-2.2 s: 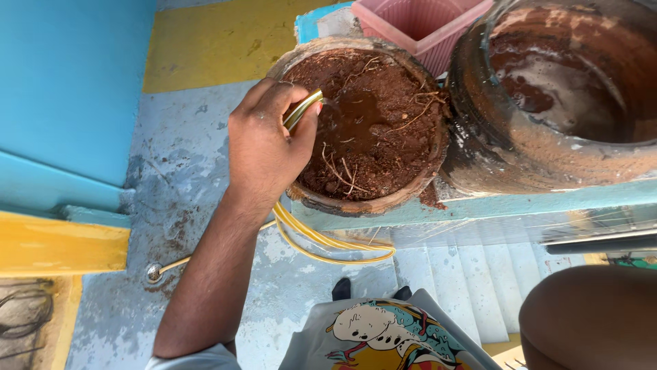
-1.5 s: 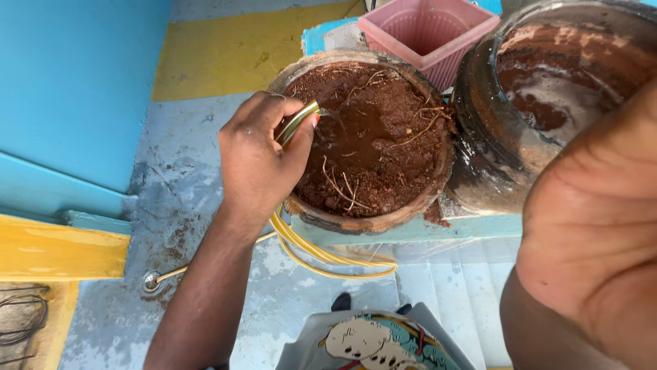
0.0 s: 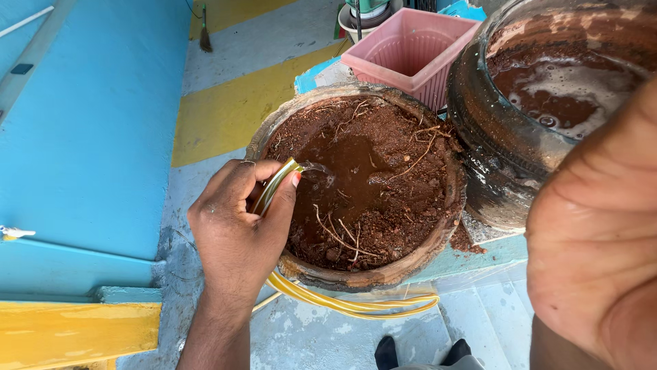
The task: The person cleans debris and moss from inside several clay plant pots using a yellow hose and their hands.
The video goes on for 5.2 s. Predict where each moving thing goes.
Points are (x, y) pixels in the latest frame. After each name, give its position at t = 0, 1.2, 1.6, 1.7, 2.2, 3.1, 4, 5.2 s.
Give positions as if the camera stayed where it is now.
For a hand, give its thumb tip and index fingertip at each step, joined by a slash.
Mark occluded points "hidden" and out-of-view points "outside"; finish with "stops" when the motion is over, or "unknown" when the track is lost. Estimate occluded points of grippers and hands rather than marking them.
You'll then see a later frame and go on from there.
yellow garden hose: (298, 293) (309, 309) (309, 297) (309, 297) (303, 302) (319, 306) (355, 329) outside
left hand: (289, 178)/(283, 168) (307, 180)/(298, 175) (307, 167)/(299, 167) (307, 169)/(298, 168) (306, 179)/(299, 176) (311, 168)/(301, 168) (332, 155)/(320, 154) unknown
right hand: (497, 162)/(513, 107) (501, 186)/(515, 115) (476, 197)/(489, 125) (476, 199)/(488, 124) (477, 185)/(490, 107) (477, 229)/(491, 135) unknown

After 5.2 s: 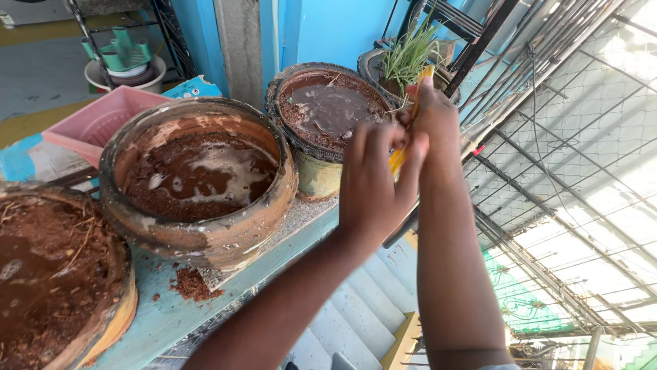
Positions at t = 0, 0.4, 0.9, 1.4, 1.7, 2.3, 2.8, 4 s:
yellow garden hose: (397, 160) (416, 145) (419, 132) (394, 159) (346, 168) (276, 184) (311, 165) outside
left hand: (422, 143)/(398, 135) (408, 169)/(401, 178) (414, 151)/(406, 166) (403, 165)/(395, 177) (359, 164)/(373, 187) (264, 192)/(294, 223) (306, 188)/(324, 228) outside
right hand: (429, 79)/(408, 91) (441, 58)/(429, 73) (406, 74)/(419, 76) (345, 80)/(354, 67) (254, 119)/(248, 95) (186, 141)/(193, 129) (234, 110)/(253, 117) outside/(13, 214)

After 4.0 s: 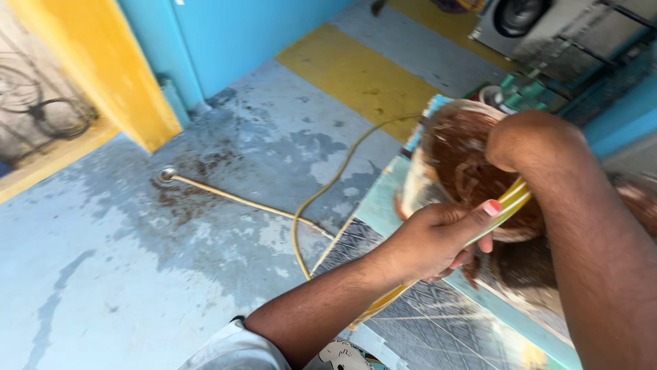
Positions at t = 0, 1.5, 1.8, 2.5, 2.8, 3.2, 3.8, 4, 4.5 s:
yellow garden hose: (385, 301) (205, 9) outside outside outside outside outside outside outside
left hand: (491, 204)/(482, 252) outside outside outside outside outside outside outside outside
right hand: (509, 151)/(511, 150) outside outside outside outside outside outside stops

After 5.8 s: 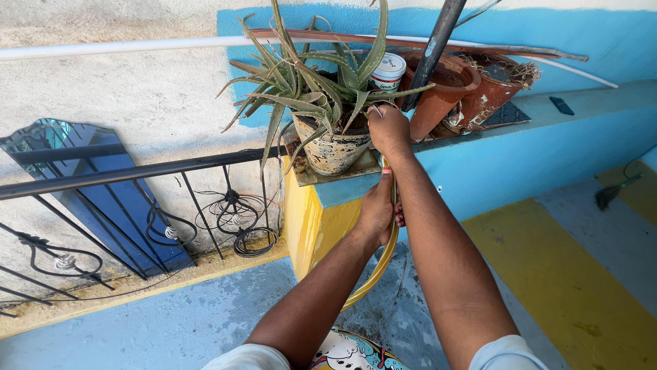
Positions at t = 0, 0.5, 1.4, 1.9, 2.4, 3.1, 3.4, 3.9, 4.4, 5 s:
yellow garden hose: (382, 265) (379, 268) (367, 259) (355, 257) (340, 258) (362, 253) (366, 257) (361, 258) stops
left hand: (385, 168)/(401, 194) (386, 169)/(401, 193) (376, 171)/(387, 196) (367, 158)/(380, 186) (354, 150)/(373, 181) (365, 145)/(383, 174) (367, 149)/(384, 176) (358, 162)/(379, 182) stops
right hand: (369, 108)/(372, 127) (366, 113)/(368, 127) (377, 110)/(377, 118) (369, 95)/(372, 108) (354, 82)/(358, 98) (353, 76)/(357, 95) (357, 83)/(361, 99) (351, 106)/(354, 121) (350, 106)/(354, 122) (344, 108)/(348, 126)

